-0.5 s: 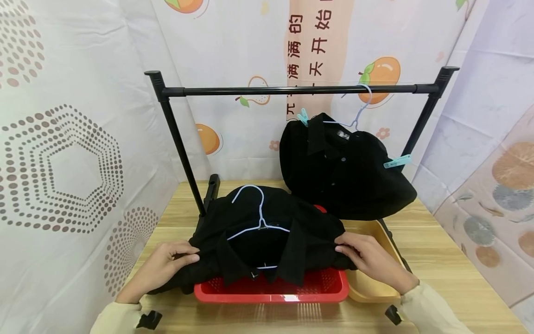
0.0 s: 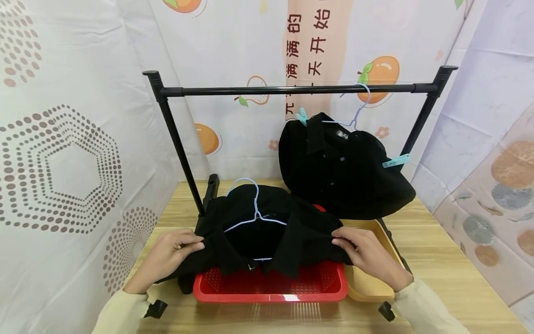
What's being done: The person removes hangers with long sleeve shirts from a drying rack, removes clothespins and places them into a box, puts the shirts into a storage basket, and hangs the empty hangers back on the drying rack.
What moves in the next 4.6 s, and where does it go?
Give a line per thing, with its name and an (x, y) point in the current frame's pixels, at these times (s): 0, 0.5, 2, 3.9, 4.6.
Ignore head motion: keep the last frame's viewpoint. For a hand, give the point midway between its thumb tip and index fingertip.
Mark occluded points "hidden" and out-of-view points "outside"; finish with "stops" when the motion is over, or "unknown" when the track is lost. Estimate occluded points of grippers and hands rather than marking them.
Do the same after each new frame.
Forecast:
light blue wire hanger: (258, 220) (248, 219) (216, 221) (216, 214) (218, 214)
left hand: (199, 247) (208, 239) (199, 232) (203, 226) (205, 225)
right hand: (333, 245) (324, 244) (321, 234) (305, 240) (302, 229)

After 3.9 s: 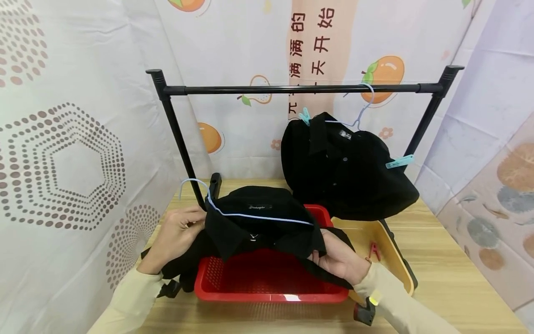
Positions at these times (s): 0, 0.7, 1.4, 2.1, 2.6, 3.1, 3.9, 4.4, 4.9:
black long sleeve shirt: (260, 225) (261, 226) (260, 227) (263, 232) (262, 232) (263, 234) stops
light blue wire hanger: (218, 212) (220, 213) (217, 213) (228, 217) (229, 217) (244, 215) (278, 203) (293, 202) (308, 196)
left hand: (205, 224) (207, 224) (204, 223) (212, 227) (214, 229) (213, 230) (208, 235) (206, 239) (210, 249)
right hand: (307, 240) (304, 229) (303, 233) (301, 238) (299, 240) (315, 233) (349, 225) (361, 225) (374, 224)

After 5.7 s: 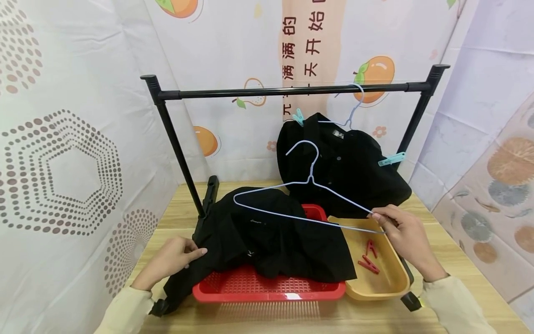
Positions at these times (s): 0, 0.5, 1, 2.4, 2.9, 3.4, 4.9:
light blue wire hanger: (310, 184) (320, 169) (355, 144) (521, 98) (502, 118) (486, 133) (391, 128)
right hand: (374, 218) (384, 208) (420, 197) (532, 189) unknown

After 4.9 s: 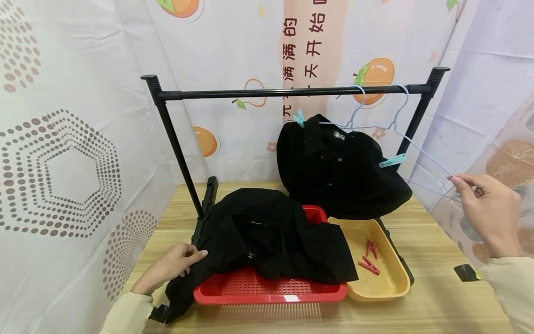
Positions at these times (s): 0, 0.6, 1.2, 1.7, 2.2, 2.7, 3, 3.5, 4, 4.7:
left hand: (198, 262) (198, 262) (196, 261) (197, 254) (224, 231) (204, 242) (197, 258) (224, 275) (210, 218) (218, 207)
right hand: (460, 179) (461, 182) (386, 206) (333, 238) (329, 237) (330, 236) (312, 233) (296, 277) (300, 224) (289, 201)

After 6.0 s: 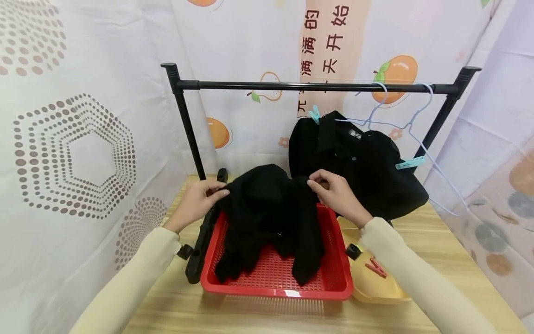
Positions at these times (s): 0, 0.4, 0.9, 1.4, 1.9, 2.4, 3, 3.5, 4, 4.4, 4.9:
black long sleeve shirt: (270, 215) (273, 232) (273, 235) (274, 234) (271, 233) (272, 236) (276, 253) stops
left hand: (226, 192) (235, 246) (231, 227) (223, 213) (219, 202) (230, 227) (228, 261) (240, 269) (233, 284) (236, 282) (226, 252)
right hand: (308, 185) (312, 243) (311, 251) (310, 205) (307, 199) (308, 219) (317, 276) (300, 274) (306, 288) (305, 286) (313, 266)

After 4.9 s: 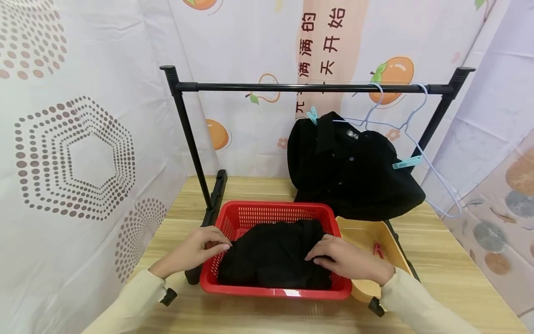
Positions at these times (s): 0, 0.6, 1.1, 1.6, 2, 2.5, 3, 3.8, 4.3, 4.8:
black long sleeve shirt with teal clothespins: (351, 171) (351, 171) (351, 171) (351, 171) (351, 171) (350, 171) (348, 170) (338, 162) (323, 167) (304, 170)
light blue wire hanger: (365, 123) (365, 123) (365, 123) (365, 123) (365, 123) (364, 124) (362, 124) (346, 110) (328, 115) (309, 116)
left hand: (226, 252) (204, 249) (206, 256) stops
right hand: (312, 265) (336, 237) (346, 228) (368, 207) (403, 190) (418, 185) (407, 189) (412, 169) (396, 172) (378, 174)

